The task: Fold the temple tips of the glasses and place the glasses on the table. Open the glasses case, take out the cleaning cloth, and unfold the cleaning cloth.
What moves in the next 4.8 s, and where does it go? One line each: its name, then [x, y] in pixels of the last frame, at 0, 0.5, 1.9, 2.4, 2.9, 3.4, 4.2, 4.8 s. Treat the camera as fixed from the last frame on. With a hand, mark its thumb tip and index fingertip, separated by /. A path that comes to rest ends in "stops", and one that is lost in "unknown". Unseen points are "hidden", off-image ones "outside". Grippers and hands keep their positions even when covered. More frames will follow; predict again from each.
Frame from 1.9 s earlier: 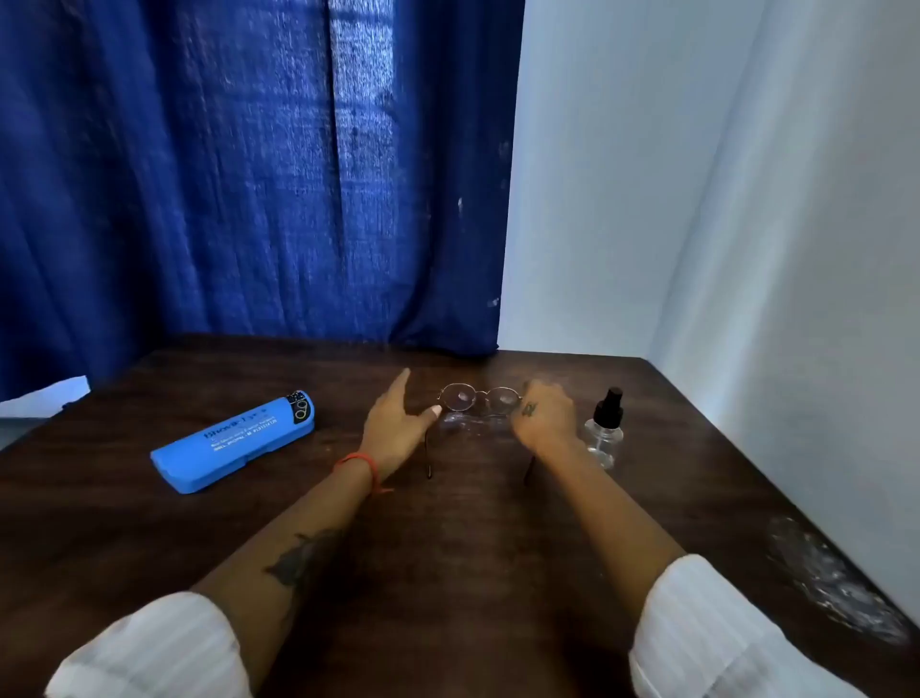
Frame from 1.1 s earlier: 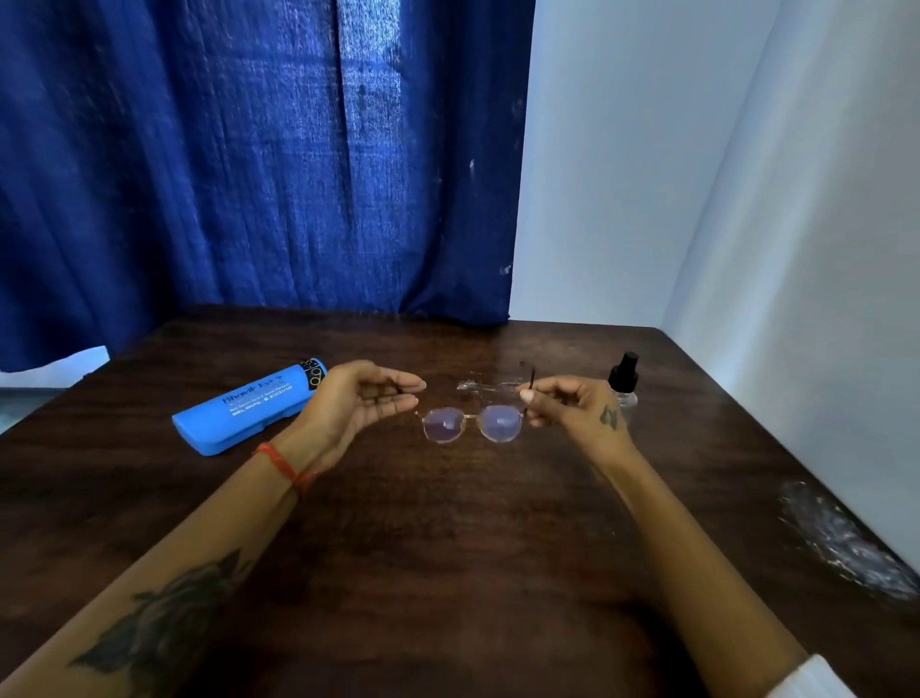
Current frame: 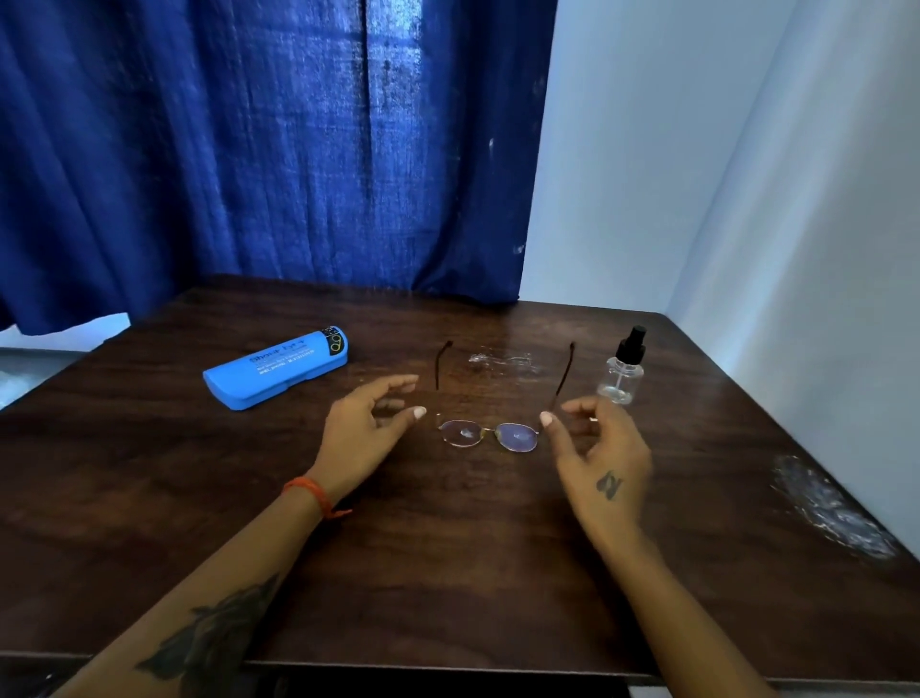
blue glasses case: [276, 367] [276, 367] [317, 383] [313, 384] [330, 379] [328, 385] stops
yellow cleaning cloth: hidden hidden hidden [295, 394] [287, 399] [345, 416] [423, 480] [436, 478]
left hand: [421, 408]/[416, 370] [280, 401]/[214, 341] [281, 415]/[254, 372] [283, 419]/[253, 353] [284, 420]/[249, 357] [281, 427]/[246, 345] [405, 439]/[404, 442] [376, 469]/[375, 480]
right hand: [546, 414]/[562, 411] [297, 411]/[299, 367] [338, 392]/[313, 372] [313, 348]/[301, 334] [299, 383]/[297, 387] [358, 374]/[350, 371] [420, 469]/[418, 453] [497, 437]/[493, 441]

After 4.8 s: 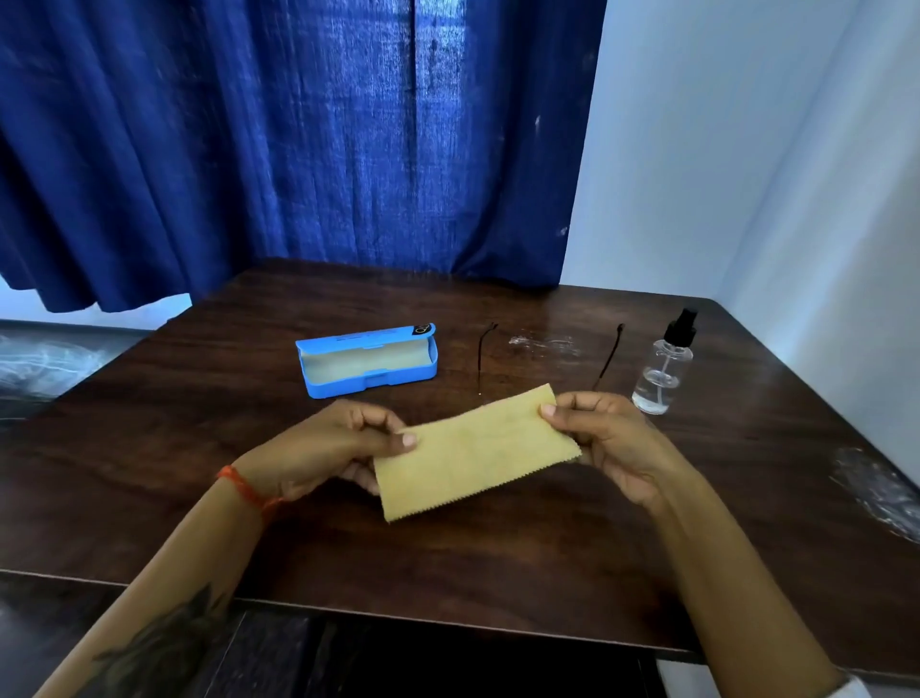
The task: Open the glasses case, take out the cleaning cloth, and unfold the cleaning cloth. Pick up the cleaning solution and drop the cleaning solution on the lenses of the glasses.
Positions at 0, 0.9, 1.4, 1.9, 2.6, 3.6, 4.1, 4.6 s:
metal-framed glasses: [539, 391] [539, 391] [539, 391] [539, 391] [539, 391] [533, 410] [552, 367] [552, 347]
yellow cleaning cloth: [476, 452] [455, 501] [471, 498] [475, 501] [506, 492] stops
clear spray bottle with black cap: [664, 364] [664, 364] [664, 364] [664, 364] [664, 364] [671, 366] [642, 395] [607, 382]
left hand: [420, 440]/[419, 451] [451, 443]/[472, 420] [452, 463]/[465, 457] [469, 480]/[487, 440] [483, 466]/[489, 448] [491, 408]/[497, 392] [512, 356]/[513, 347] [516, 354]/[516, 345]
right hand: [538, 413]/[533, 418] [494, 469]/[503, 449] [490, 472]/[479, 467] [484, 498]/[482, 458] [558, 507]/[521, 494] [654, 347]/[731, 288] [612, 364]/[674, 294] [585, 394]/[607, 320]

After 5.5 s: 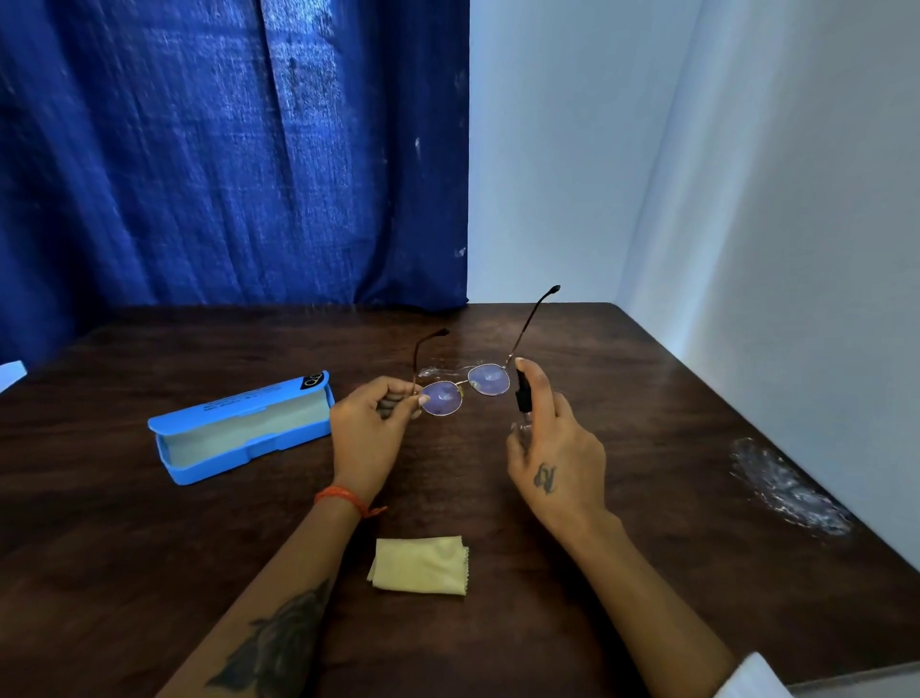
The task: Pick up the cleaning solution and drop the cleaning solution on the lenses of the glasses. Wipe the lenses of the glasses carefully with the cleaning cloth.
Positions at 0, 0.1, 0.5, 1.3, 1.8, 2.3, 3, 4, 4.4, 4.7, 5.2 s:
yellow cleaning cloth: [420, 564] [420, 564] [420, 564] [420, 564] [420, 564] [430, 511] [430, 398] [431, 381] [432, 399] [432, 379] [423, 406]
clear spray bottle with black cap: [526, 420] [533, 421] [560, 403] [575, 383] stops
left hand: [424, 397]/[419, 388] [421, 395]/[417, 387] [419, 396]/[417, 385] [416, 396]/[414, 385] [409, 395]/[407, 387] [414, 398]/[410, 390] [419, 402]/[419, 392] [417, 392]/[424, 379] [411, 387]/[412, 374] [415, 390]/[421, 380] [407, 383]/[410, 372]
right hand: [515, 430]/[521, 357] [524, 425]/[530, 358] [529, 378]/[577, 322] [546, 384]/[599, 321] [424, 509]/[412, 441] [428, 508]/[411, 490] [439, 428]/[431, 405] [440, 420]/[436, 387] [452, 416]/[440, 405] [443, 423]/[440, 390] [455, 417]/[432, 405]

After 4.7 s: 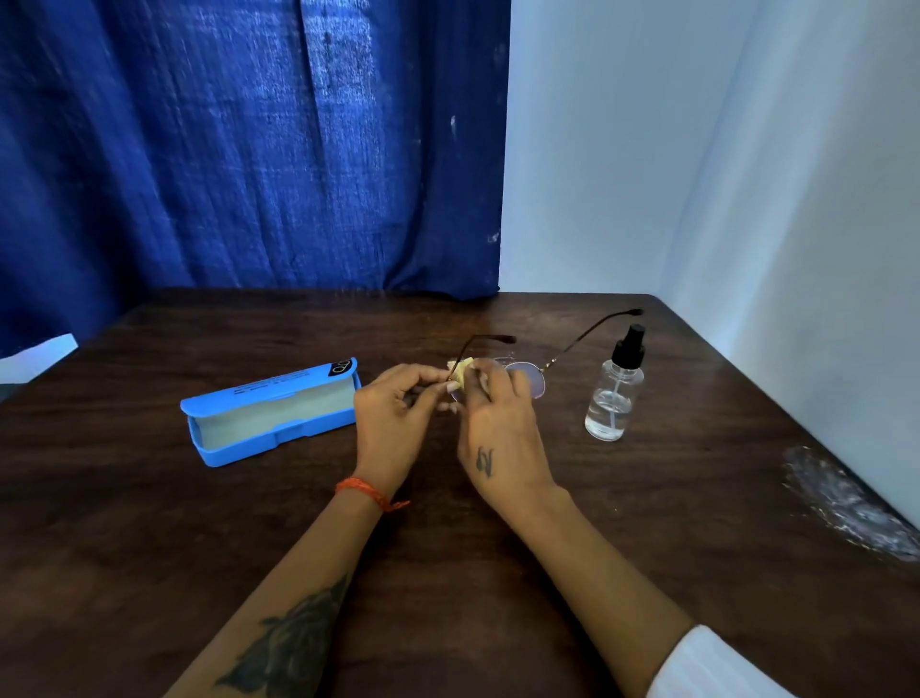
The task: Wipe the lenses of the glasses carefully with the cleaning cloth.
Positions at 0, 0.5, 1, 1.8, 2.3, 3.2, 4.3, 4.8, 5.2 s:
metal-framed glasses: [494, 374] [491, 378] [495, 379] [467, 368] [471, 384] [450, 381] stops
yellow cleaning cloth: [461, 371] [452, 399] [456, 375] [529, 366] [519, 378] [503, 391] [486, 383] [484, 398] [465, 383]
left hand: [444, 382]/[451, 372] [436, 375]/[439, 364] [436, 379]/[442, 366] [408, 363]/[411, 354] [413, 379]/[444, 354] [454, 382]/[452, 375] [451, 378]/[453, 375] [446, 380]/[441, 376] [448, 380]/[445, 377]
right hand: [472, 417]/[470, 382] [485, 412]/[462, 399] [457, 410]/[467, 376] [525, 369]/[527, 361] [516, 372]/[517, 362] [507, 393]/[499, 375] [504, 418]/[481, 391] [494, 415]/[471, 395] [484, 406]/[461, 374]

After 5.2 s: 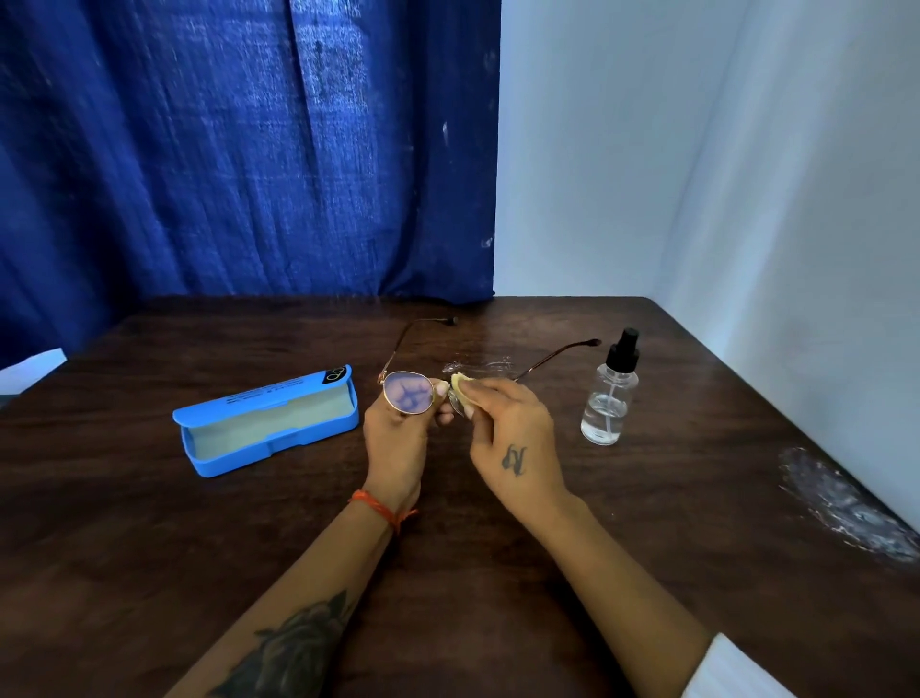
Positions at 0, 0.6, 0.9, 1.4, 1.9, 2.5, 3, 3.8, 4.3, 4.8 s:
metal-framed glasses: [443, 387] [435, 384] [446, 378] [447, 381] [450, 383] [448, 379] [445, 373] [453, 377] [454, 373] [462, 367]
yellow cleaning cloth: [460, 389] [480, 393] [499, 385] [468, 388] [470, 384] [473, 381] [496, 390] [509, 354] [438, 377] [434, 370]
left hand: [443, 386]/[440, 383] [436, 384]/[439, 380] [448, 381]/[451, 382] [456, 379]/[457, 385] [454, 385]/[457, 383] [453, 380]/[456, 384] [448, 375]/[450, 382] [451, 379]/[456, 383] [452, 396]/[463, 392] [454, 407]/[462, 410]
right hand: [479, 411]/[456, 380] [494, 398]/[477, 382] [498, 375]/[494, 355] [475, 411]/[455, 407] [477, 391]/[471, 378] [489, 388]/[482, 381] [510, 398]/[492, 386] [514, 360]/[508, 334] [471, 390]/[435, 375] [463, 385]/[435, 372]

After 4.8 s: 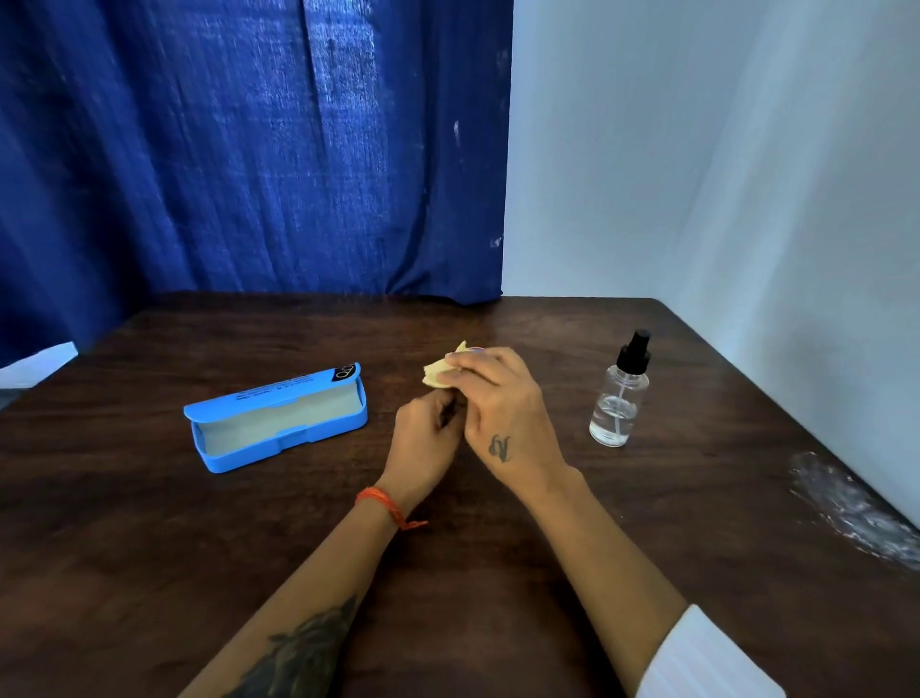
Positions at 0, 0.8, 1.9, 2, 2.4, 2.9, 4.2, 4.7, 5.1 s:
metal-framed glasses: [471, 367] [470, 392] [418, 369] [418, 370] [408, 371] [429, 379] [419, 367] [433, 370] [432, 366]
yellow cleaning cloth: [444, 370] [459, 384] [484, 416] [487, 417] [526, 407] [467, 310] [508, 379] [464, 478] [464, 477]
left hand: [463, 407]/[471, 409] [465, 400]/[474, 390] [416, 372]/[424, 367] [416, 376]/[424, 369] [402, 369]/[411, 368] [427, 372]/[435, 384] [415, 363]/[428, 371] [424, 366]/[438, 368] [423, 362]/[435, 362]
right hand: [474, 385]/[445, 371] [492, 395]/[459, 382] [502, 430]/[485, 414] [508, 432]/[489, 416] [559, 426]/[538, 402] [478, 317]/[474, 288] [511, 392]/[509, 370] [475, 485]/[456, 449] [480, 383]/[496, 376]

